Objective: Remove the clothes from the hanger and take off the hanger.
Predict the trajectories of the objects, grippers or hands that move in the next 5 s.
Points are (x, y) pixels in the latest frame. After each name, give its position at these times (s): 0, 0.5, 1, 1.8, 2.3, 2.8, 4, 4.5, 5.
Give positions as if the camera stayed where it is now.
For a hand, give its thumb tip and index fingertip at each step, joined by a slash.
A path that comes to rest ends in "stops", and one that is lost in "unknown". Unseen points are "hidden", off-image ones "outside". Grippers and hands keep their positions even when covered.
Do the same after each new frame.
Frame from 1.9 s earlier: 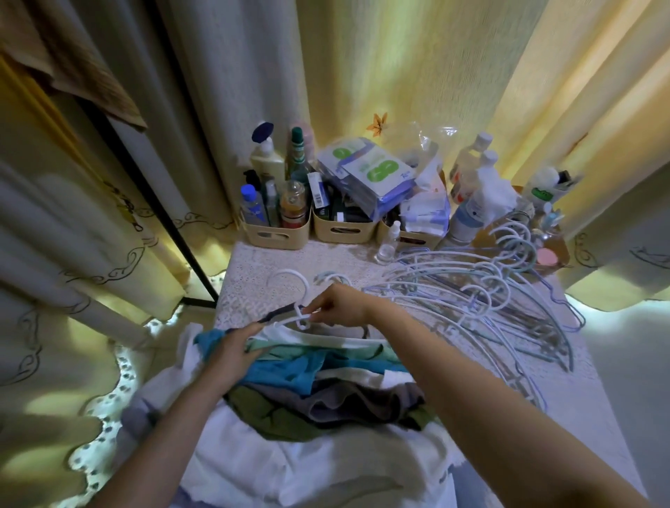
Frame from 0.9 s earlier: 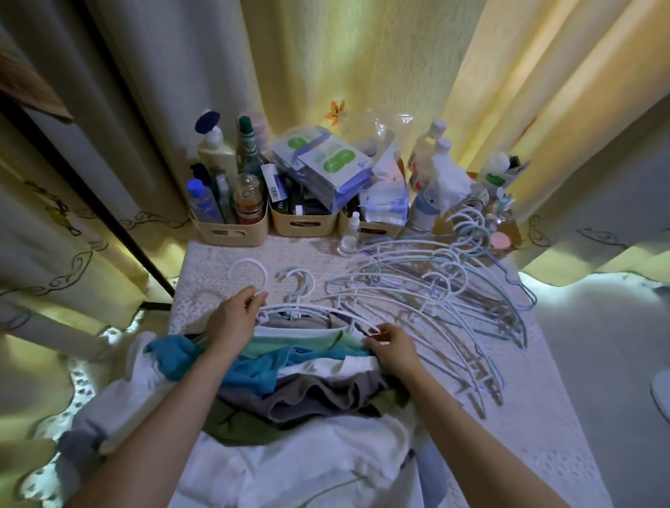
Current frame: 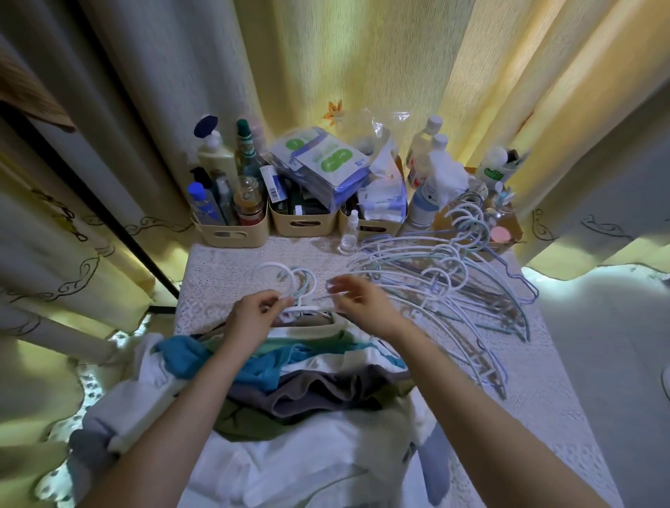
white plastic hanger: (293, 312) (428, 319) (427, 322) stops
white plastic hanger: (300, 311) (300, 311) (300, 311) (298, 314) (285, 314) (286, 320) (256, 325) (285, 317) (258, 318)
light grey shirt: (289, 322) (289, 322) (289, 322) (299, 324) (298, 321) (309, 323) (296, 331) (292, 326) (292, 326)
left hand: (291, 301)/(291, 308) (266, 347)/(259, 357) (276, 352)/(273, 358) (285, 308)/(270, 311) (279, 310)/(269, 311) (301, 304)/(286, 325) (248, 295)/(256, 310) (285, 290)/(292, 299) (261, 306)/(261, 317)
right hand: (335, 296)/(329, 285) (443, 304)/(439, 313) (443, 310)/(451, 308) (342, 327)/(344, 322) (339, 325)/(346, 321) (350, 330)/(356, 338) (363, 351)/(354, 358) (372, 319)/(362, 308) (280, 304)/(269, 309)

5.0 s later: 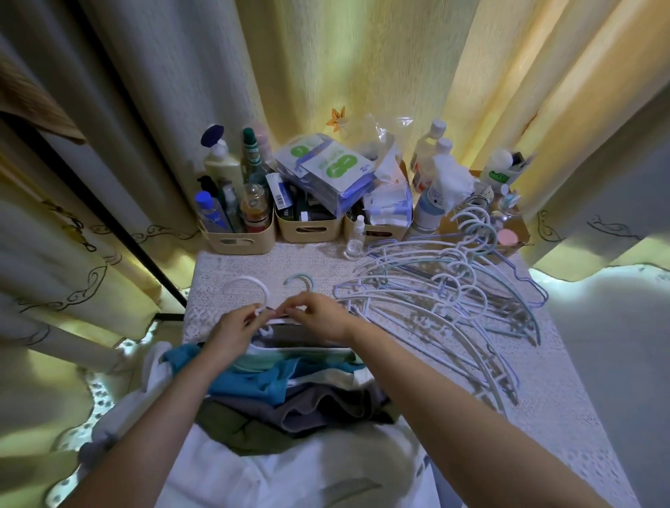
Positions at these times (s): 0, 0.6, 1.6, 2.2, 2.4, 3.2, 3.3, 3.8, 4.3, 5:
white plastic hanger: (267, 325) (271, 321) (309, 315) (449, 350) (445, 349) (442, 340) stops
pale teal plastic hanger: (303, 316) (303, 316) (303, 316) (303, 316) (303, 316) (303, 316) (300, 314) (276, 314) (260, 315) (257, 314)
light grey shirt: (293, 336) (302, 332) (304, 337) (299, 324) (313, 337) (309, 351) (302, 352) (299, 348) stops
dark navy shirt: (344, 331) (344, 331) (344, 331) (344, 331) (344, 331) (317, 328) (325, 329) (302, 327) (294, 328) (292, 329)
left hand: (270, 312)/(270, 324) (261, 303)/(259, 318) (312, 298)/(305, 312) (278, 342)/(267, 302) (286, 348)/(283, 347) (304, 328)/(287, 301) (312, 317)/(293, 307) (270, 301)/(264, 311) (255, 297)/(260, 305) (249, 297)/(255, 298)
right hand: (288, 311)/(278, 315) (351, 338)/(362, 327) (320, 323)/(314, 311) (474, 332)/(473, 335) (470, 334)/(467, 334) (336, 366)/(342, 356) (332, 356)/(356, 373) (344, 321)/(345, 317) (375, 338)/(366, 342) (363, 340)/(360, 335)

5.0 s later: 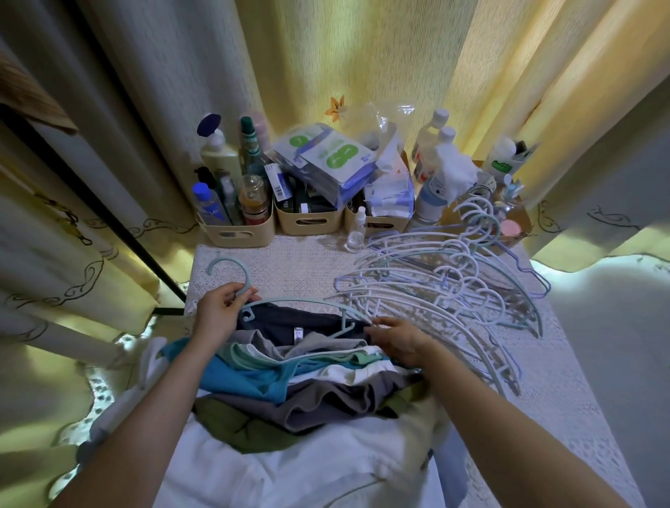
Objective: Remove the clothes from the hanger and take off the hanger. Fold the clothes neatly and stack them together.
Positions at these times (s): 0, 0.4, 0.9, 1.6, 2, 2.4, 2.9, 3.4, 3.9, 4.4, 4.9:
pale teal plastic hanger: (258, 308) (299, 302) (450, 325) (467, 324) (449, 319) (439, 334) (439, 334) hidden hidden hidden hidden
white printed T-shirt: hidden hidden hidden hidden outside outside outside outside (282, 434) (285, 419) (287, 409)
pile of assorted shirts: (293, 411) (293, 411) (297, 403) (309, 402) (313, 427) (311, 434) (289, 423) (269, 405) (280, 300) hidden hidden
left hand: (249, 290)/(256, 292) (311, 287)/(307, 278) (271, 345)/(269, 322) (269, 351)/(268, 328) (227, 387)/(227, 352) outside/(204, 387) (228, 458)/(254, 382) (155, 432)/(181, 359) (197, 326)/(190, 306) (228, 349)/(213, 290) (249, 357)/(254, 348)
right hand: (365, 333)/(361, 328) (309, 299)/(308, 292) (468, 317)/(466, 318) (482, 325)/(482, 325) (454, 319)/(481, 294) (445, 343)/(450, 305) (369, 442)/(337, 380) (397, 402)/(390, 372) (360, 343)/(364, 314) (361, 327)/(356, 282) (360, 346)/(350, 315)

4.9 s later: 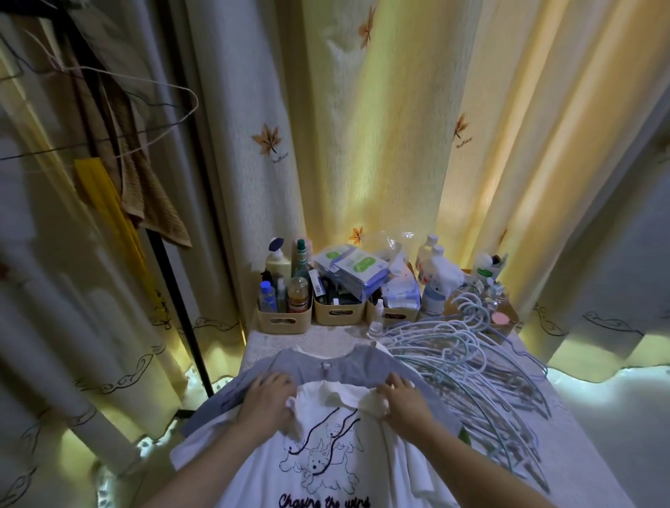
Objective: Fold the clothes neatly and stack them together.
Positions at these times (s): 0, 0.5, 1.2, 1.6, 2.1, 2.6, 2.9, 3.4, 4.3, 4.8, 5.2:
white printed T-shirt: (325, 461) (320, 427) (370, 337) (430, 258) (467, 240) (438, 317) (436, 334) (438, 357) (536, 264) (476, 253) (487, 251)
left hand: (296, 409)/(301, 400) (295, 317)/(301, 322) (242, 184)/(249, 189) (262, 79)/(262, 99) (275, 64)/(271, 105) (382, 225)/(386, 234) (405, 257)/(399, 245) (417, 286)/(416, 269) (423, 198)/(414, 210) (404, 333)/(384, 324) (322, 310)/(315, 315)
right hand: (384, 408)/(375, 382) (382, 387)/(389, 396) (463, 205)/(494, 225) (535, 42)/(561, 96) (554, 49)/(507, 98) (402, 219)/(400, 240) (397, 260)/(399, 268) (403, 280)/(416, 266) (454, 105)/(450, 96) (484, 83)/(485, 81) (493, 98)/(514, 90)

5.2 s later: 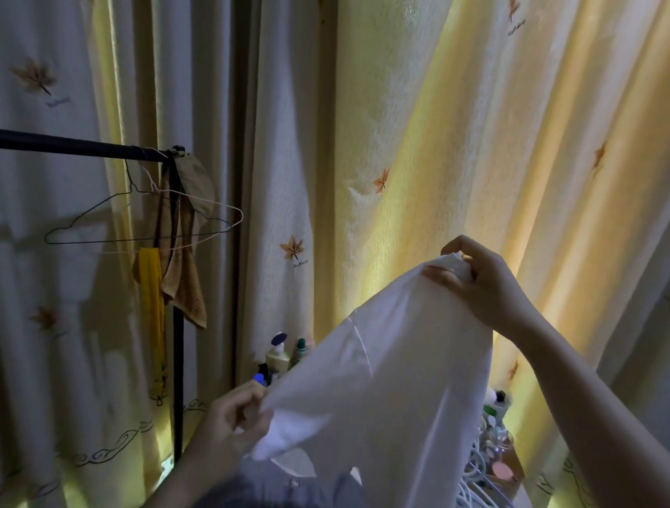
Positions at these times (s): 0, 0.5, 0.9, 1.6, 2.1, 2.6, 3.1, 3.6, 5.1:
white printed T-shirt: (398, 388) (380, 375) (337, 395) (362, 452) (379, 452) (377, 445) (364, 436) (332, 409) outside
left hand: (276, 414)/(270, 418) (250, 352)/(244, 341) unknown
right hand: (423, 265)/(439, 262) (432, 264)/(437, 270) (417, 260)/(419, 273) (426, 289)/(425, 297) (422, 294)/(420, 300) (438, 294)/(434, 293) (429, 328)/(413, 304) (408, 274)/(403, 273) outside

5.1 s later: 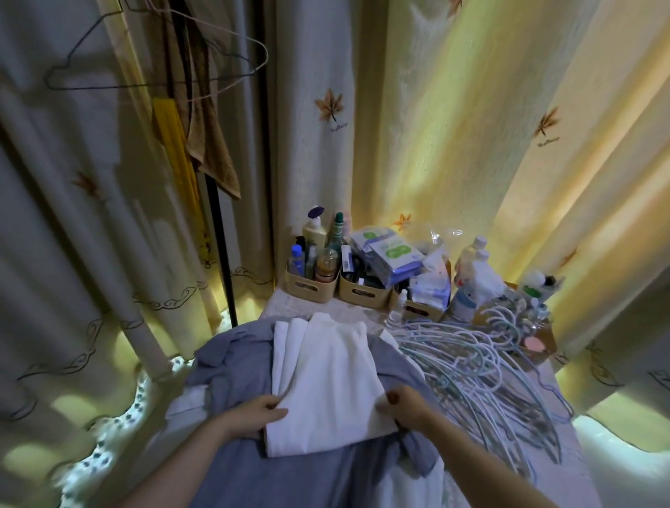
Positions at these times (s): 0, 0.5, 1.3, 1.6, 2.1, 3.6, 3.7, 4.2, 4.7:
white printed T-shirt: (328, 390) (327, 451) (319, 407) (320, 411) (334, 405) (337, 302) stops
blue-grey T-shirt: (298, 466) (298, 466) (298, 466) (298, 466) (298, 466) (311, 402) (311, 401) (324, 387) (321, 383)
left hand: (287, 413)/(288, 416) outside (284, 408)/(278, 393) (285, 411)/(260, 414) (316, 422)/(312, 418) (297, 331)/(296, 322) (299, 336)/(296, 334) (296, 321)/(292, 323) (295, 279)/(300, 292)
right hand: (381, 406)/(398, 408) outside/(392, 496) (362, 389)/(375, 398) (366, 393)/(371, 415) (365, 393)/(360, 387) (360, 384)/(367, 373) (365, 406)/(366, 379) (390, 344)/(391, 354) (406, 303)/(408, 331)

